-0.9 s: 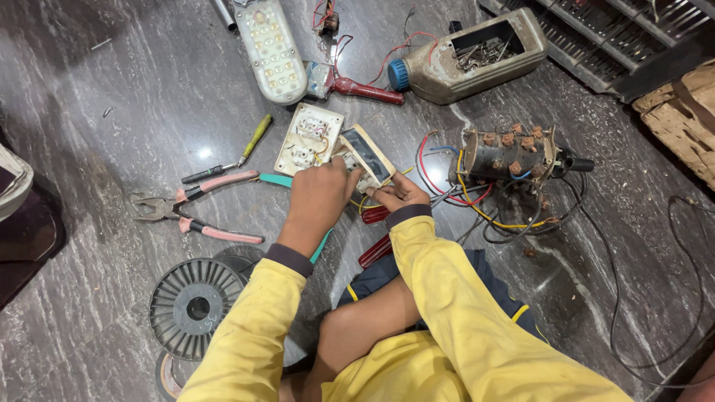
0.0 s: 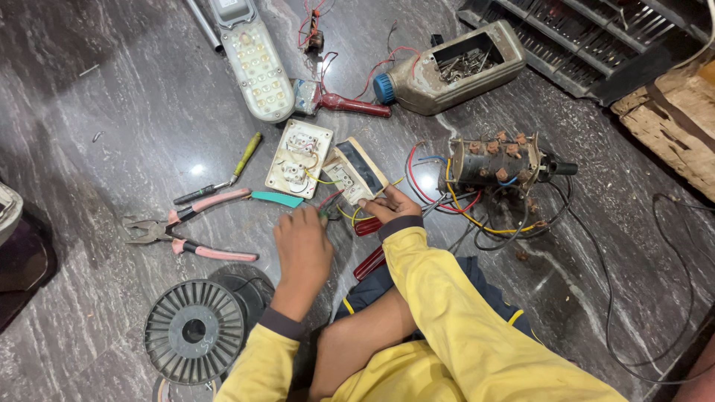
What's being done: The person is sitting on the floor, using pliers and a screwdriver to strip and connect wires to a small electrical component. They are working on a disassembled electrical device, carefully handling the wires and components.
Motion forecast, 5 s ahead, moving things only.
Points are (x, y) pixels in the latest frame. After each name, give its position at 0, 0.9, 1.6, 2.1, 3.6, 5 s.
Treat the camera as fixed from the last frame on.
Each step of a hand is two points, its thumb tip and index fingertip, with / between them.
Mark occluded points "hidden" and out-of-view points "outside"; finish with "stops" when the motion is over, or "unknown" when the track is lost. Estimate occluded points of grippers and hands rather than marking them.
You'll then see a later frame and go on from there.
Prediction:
green-handled screwdriver: (324, 220) (347, 268) (347, 268) (347, 268) (345, 275) (332, 186)
short red wire: (328, 201) (329, 191) (329, 189) (333, 192) (282, 219) (282, 219)
left hand: (322, 225)/(315, 220) (327, 201)/(333, 188) (327, 202)/(330, 190) (328, 202)/(331, 191) (328, 280)/(341, 264) (332, 194)/(328, 178)

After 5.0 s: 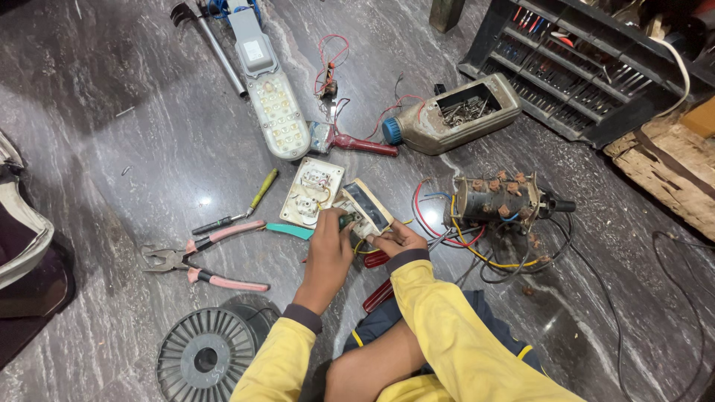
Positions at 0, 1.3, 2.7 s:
left hand: (346, 228)/(344, 213) (347, 229)/(358, 203) (345, 223)/(352, 213)

